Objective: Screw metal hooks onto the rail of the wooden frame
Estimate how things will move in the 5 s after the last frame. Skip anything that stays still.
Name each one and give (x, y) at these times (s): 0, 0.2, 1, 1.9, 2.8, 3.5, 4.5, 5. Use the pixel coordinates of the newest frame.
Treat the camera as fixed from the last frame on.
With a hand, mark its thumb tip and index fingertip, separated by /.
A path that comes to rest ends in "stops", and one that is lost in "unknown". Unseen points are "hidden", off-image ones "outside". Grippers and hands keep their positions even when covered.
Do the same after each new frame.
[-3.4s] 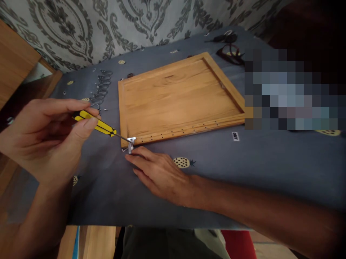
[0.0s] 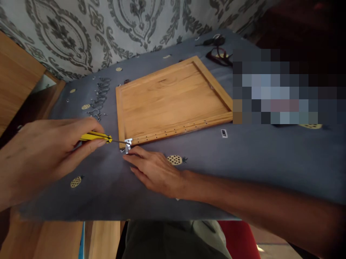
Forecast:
yellow and black screwdriver: hidden (100, 136) (104, 133) (116, 140) (94, 132) (103, 137) (100, 130) (98, 132)

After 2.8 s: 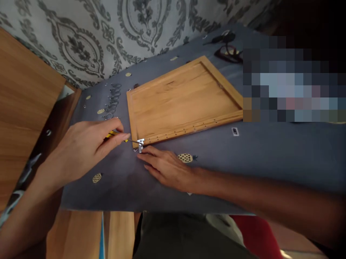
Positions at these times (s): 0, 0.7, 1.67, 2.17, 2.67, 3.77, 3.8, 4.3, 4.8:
yellow and black screwdriver: (115, 134) (122, 138) (120, 132) (118, 134) (124, 137) (122, 137) (122, 136) (126, 141) (114, 138)
left hand: (124, 133)/(119, 137) (125, 132)/(115, 132) (129, 134)/(122, 134) (126, 135)/(119, 140) (127, 130)/(117, 138) (125, 140)/(123, 142) (125, 141)/(124, 140) (124, 141)/(115, 146) (124, 141)/(121, 141)

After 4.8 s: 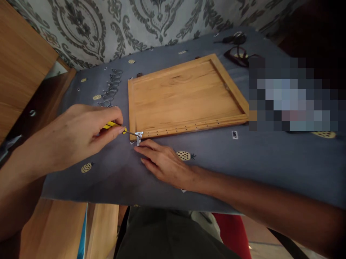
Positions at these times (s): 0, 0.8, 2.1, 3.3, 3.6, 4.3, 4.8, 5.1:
yellow and black screwdriver: (114, 126) (123, 127) (121, 122) (126, 122) (125, 115) (119, 113) (116, 115) (123, 122)
left hand: (125, 130)/(120, 130) (129, 128)/(127, 124) (103, 60)/(130, 105) (102, 73)/(130, 100) (116, 63)/(136, 107) (121, 79)/(132, 111) (109, 70)/(127, 109) (96, 67)/(120, 97)

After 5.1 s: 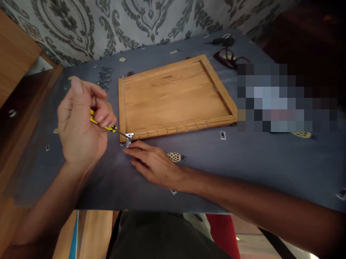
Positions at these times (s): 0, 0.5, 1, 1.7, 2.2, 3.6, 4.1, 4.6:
yellow and black screwdriver: (105, 125) (103, 127) (102, 128) (95, 122) (101, 127) (97, 118) (111, 131) (115, 133)
left hand: (68, 64)/(101, 99) (52, 60)/(103, 106) (52, 67)/(98, 104) (59, 57)/(102, 114) (55, 71)/(105, 110) (37, 52)/(101, 107) (57, 75)/(97, 101) (44, 66)/(100, 117)

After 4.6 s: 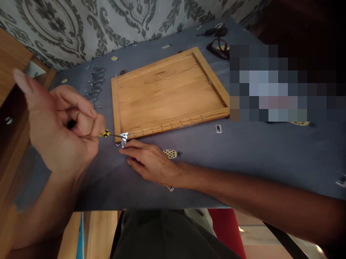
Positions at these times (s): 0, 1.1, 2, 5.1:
yellow and black screwdriver: (103, 133) (91, 131) (83, 125) (85, 124)
left hand: (19, 69)/(83, 117) (91, 110)/(118, 125) (66, 86)/(91, 117) (75, 89)/(94, 111)

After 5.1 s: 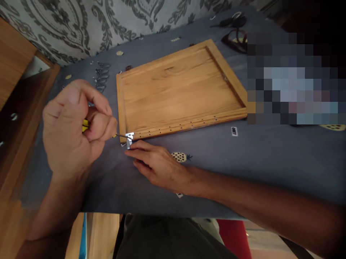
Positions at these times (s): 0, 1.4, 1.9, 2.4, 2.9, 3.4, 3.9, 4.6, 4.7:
yellow and black screwdriver: (89, 126) (86, 125) (94, 119) (91, 123) (89, 126) (85, 124) (104, 133) stops
left hand: (77, 85)/(99, 111) (46, 65)/(92, 104) unknown
right hand: (136, 161)/(123, 156) (135, 161)/(124, 156) (136, 161)/(126, 160) stops

